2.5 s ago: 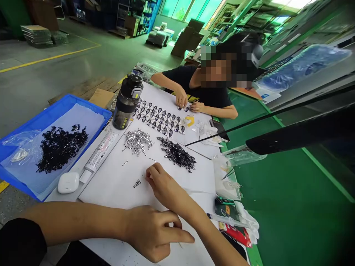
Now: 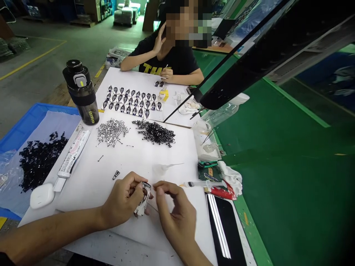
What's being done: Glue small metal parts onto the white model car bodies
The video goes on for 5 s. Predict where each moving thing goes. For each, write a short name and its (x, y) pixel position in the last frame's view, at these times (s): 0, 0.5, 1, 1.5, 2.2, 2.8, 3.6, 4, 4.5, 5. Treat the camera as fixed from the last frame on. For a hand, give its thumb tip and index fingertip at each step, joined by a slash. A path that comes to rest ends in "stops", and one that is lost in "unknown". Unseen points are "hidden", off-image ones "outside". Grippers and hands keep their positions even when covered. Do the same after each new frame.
white model car body: (143, 199) (142, 188) (143, 187) (142, 186) (141, 185) (141, 186) (141, 185) (140, 183) stops
translucent white glue bottle: (161, 169) (176, 170) (180, 189) (186, 218) (187, 217) (184, 214) (186, 216) (187, 220) (183, 217) (185, 226)
left hand: (145, 182)/(147, 184) (145, 180)/(147, 176) (156, 193)/(147, 174) (156, 193)/(146, 174) (156, 194)/(147, 174) (155, 192)/(149, 177) (155, 194)/(148, 177) (154, 191)/(146, 174) stops
right hand: (159, 190)/(159, 190) (170, 170)/(170, 162) unknown

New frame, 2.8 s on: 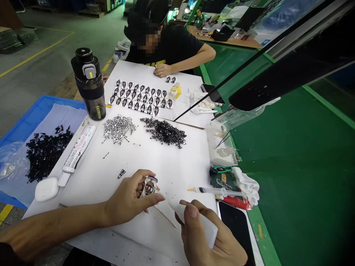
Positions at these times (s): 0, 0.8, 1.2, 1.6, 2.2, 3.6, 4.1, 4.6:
white model car body: (149, 188) (148, 187) (147, 185) (147, 184) (146, 183) (144, 183) stops
translucent white glue bottle: (197, 223) (199, 225) (201, 231) (196, 227) (198, 237) (211, 231) (204, 245) (191, 185)
left hand: (165, 197)/(157, 178) (165, 198)/(156, 178) (163, 196)/(154, 175) (162, 194)/(154, 176) (162, 194)/(153, 174) (161, 196)/(150, 172) (162, 198)/(150, 170) (154, 187)/(150, 172)
right hand: (186, 202)/(183, 224) (182, 207)/(187, 231) (185, 212)/(190, 236) (182, 206)/(179, 224) (178, 217)/(188, 242) (202, 212)/(203, 222) (177, 224)/(189, 250) (192, 189)/(189, 182)

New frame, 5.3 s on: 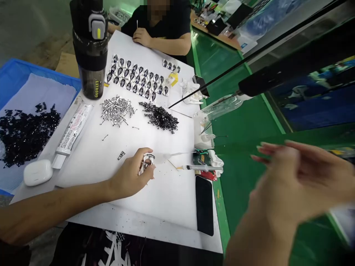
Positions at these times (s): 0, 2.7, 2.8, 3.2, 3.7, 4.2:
white model car body: (146, 163) (150, 166) (150, 166) (149, 166) (159, 180) (156, 183)
clear syringe with orange tip: (200, 168) (200, 168) (200, 168) (200, 168) (209, 169) (293, 183)
left hand: (154, 166)/(154, 154) (159, 167)/(157, 157) (158, 168)/(158, 157) (158, 168)/(157, 157) (166, 166)/(171, 167) (164, 168)/(167, 172)

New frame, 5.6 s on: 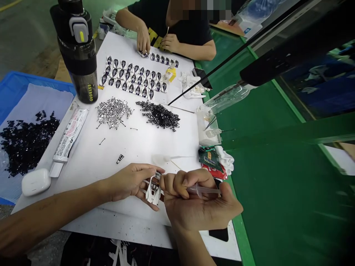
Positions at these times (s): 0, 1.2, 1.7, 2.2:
clear syringe with orange tip: (200, 190) (201, 193) (232, 168) (221, 197)
right hand: (230, 178)/(187, 187) (234, 181)/(186, 187) (273, 166)/(229, 166) (244, 180)/(217, 200)

